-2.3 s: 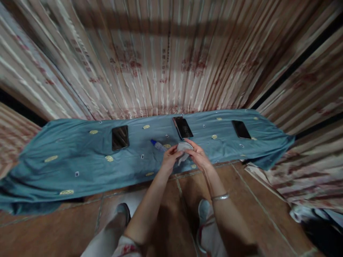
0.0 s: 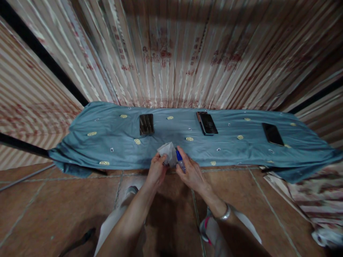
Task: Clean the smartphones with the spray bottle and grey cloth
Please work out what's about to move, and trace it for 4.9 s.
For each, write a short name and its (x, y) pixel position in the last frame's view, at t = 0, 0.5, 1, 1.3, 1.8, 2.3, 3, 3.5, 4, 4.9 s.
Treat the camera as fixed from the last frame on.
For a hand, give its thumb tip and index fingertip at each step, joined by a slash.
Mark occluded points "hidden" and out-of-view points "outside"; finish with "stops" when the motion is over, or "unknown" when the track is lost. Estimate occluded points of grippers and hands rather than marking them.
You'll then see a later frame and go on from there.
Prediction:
grey cloth: (167, 153) (170, 155) (164, 154) (160, 155) (162, 157) (172, 160) (182, 162) (183, 165) (181, 165) (180, 161)
small spray bottle with blue top: (181, 161) (178, 163) (176, 159) (187, 141) (181, 133) (185, 136) stops
black smartphone: (146, 124) (146, 124) (146, 124) (146, 124) (146, 124) (146, 124) (146, 124) (146, 121) (143, 121) (158, 139)
left hand: (170, 154)/(169, 149) (173, 160)/(173, 154) (167, 157)/(166, 148) (159, 157)/(158, 148) (160, 156)/(159, 153) (172, 156)/(170, 152) (162, 141)/(152, 132) (155, 130)/(142, 119) (148, 127)/(139, 120) (159, 146)/(154, 138)
right hand: (179, 165)/(176, 146) (176, 167)/(172, 152) (174, 165)/(175, 144) (182, 146)/(189, 130) (176, 136)/(180, 126) (176, 153)/(170, 153) (187, 154)/(182, 152) (186, 156)/(180, 155) (184, 156)/(179, 156) (185, 149)/(179, 152)

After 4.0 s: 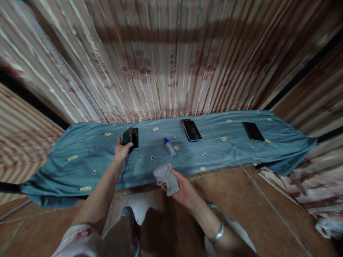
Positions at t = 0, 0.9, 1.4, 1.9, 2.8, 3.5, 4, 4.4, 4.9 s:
grey cloth: (167, 178) (166, 174) (173, 162) (168, 153) (161, 161) (153, 167) (142, 179) (141, 179) (154, 166)
black smartphone: (128, 138) (140, 156) (154, 169) (161, 180) (152, 171) (156, 171) (153, 167) (148, 164) (157, 167)
dark translucent phone case: hidden (140, 156) (160, 168) (161, 180) (153, 171) (156, 171) (153, 167) (148, 164) (157, 167)
left hand: (133, 143)/(124, 137) (141, 163)/(137, 155) (160, 185)/(150, 165) (153, 184)/(159, 176) (145, 179)/(150, 170) (148, 173)/(155, 171) (137, 170)/(152, 171) (134, 171)/(148, 164) (144, 172)/(155, 167)
right hand: (169, 169)/(164, 170) (170, 161)/(164, 165) (176, 154)/(171, 156) (165, 164)/(167, 148) (155, 179)/(162, 157) (147, 191)/(153, 164) (134, 213)/(139, 179) (137, 211)/(139, 179) (149, 188)/(152, 164)

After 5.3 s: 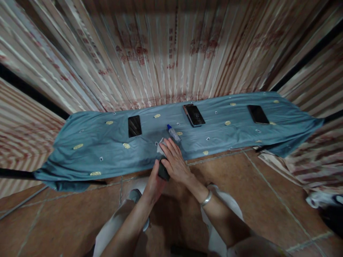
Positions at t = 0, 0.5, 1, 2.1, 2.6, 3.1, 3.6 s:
grey cloth: (162, 146) (178, 139) hidden hidden (174, 143) (169, 143) (156, 154)
black smartphone: (164, 166) (166, 158) (171, 158) (170, 159) (166, 159) (168, 166) (163, 157)
dark translucent phone case: (164, 166) (166, 158) (171, 158) hidden hidden hidden hidden
left hand: (158, 158)/(167, 153) (159, 160)/(167, 157) (174, 170)/(172, 156) (158, 159)/(173, 158) (158, 159)/(163, 151) (161, 160)/(167, 155) (151, 157)/(163, 152)
right hand: (162, 159)/(159, 145) (177, 143)/(175, 134) (181, 142)/(171, 143) unknown

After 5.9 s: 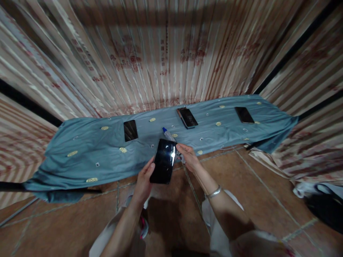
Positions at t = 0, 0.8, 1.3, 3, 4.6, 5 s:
grey cloth: (182, 158) (180, 163) hidden (165, 179) (185, 161) (188, 155)
black smartphone: (163, 161) (164, 170) (153, 161) (155, 161) (168, 140) (174, 136)
dark translucent phone case: hidden hidden hidden hidden (150, 151) (152, 144)
left hand: (156, 162)/(157, 157) (155, 162)/(160, 163) (144, 155)/(151, 155) unknown
right hand: (175, 145)/(174, 150) (173, 148)/(171, 155) (162, 161)/(161, 164) (162, 166)/(163, 173) (179, 148)/(180, 153) (183, 142)/(186, 149)

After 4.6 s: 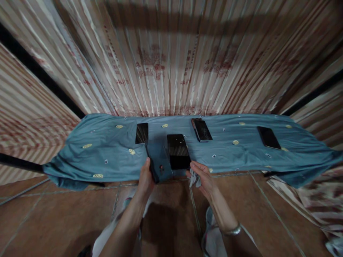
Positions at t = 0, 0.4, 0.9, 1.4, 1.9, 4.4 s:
grey cloth: (195, 178) (198, 172) (196, 164) (191, 163) (184, 176) (177, 162)
black smartphone: (178, 151) (186, 147) (184, 143) (179, 142) (168, 153) (176, 190)
dark translucent phone case: (159, 160) (161, 153) (162, 144) (161, 141) stops
left hand: (150, 157)/(157, 156) (156, 150)/(158, 151) (160, 139)/(158, 136) (162, 141)/(167, 142) (159, 150)/(175, 149) (173, 179)/(178, 176)
right hand: (190, 163)/(190, 167) (195, 158)/(196, 165) (193, 151)/(194, 158) (187, 150)/(188, 158) (178, 163)/(176, 168) (173, 181)/(181, 159)

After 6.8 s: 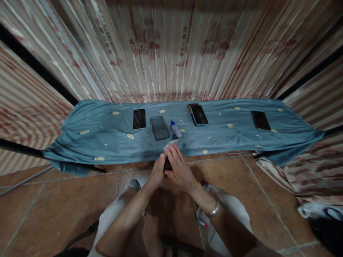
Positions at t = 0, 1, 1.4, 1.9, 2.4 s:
grey cloth: (171, 145) (181, 145) (175, 151) (168, 159) (169, 163)
black smartphone: (168, 163) (174, 156) (168, 152) (157, 148) (156, 148)
left hand: (164, 153)/(172, 151) (170, 152)/(178, 156) (160, 148)/(168, 147) (150, 144)/(160, 144) (149, 144)/(162, 142)
right hand: (164, 171)/(167, 149) (183, 149)/(182, 136) (177, 153)/(175, 141) (170, 161)/(167, 149) (169, 162)/(164, 154)

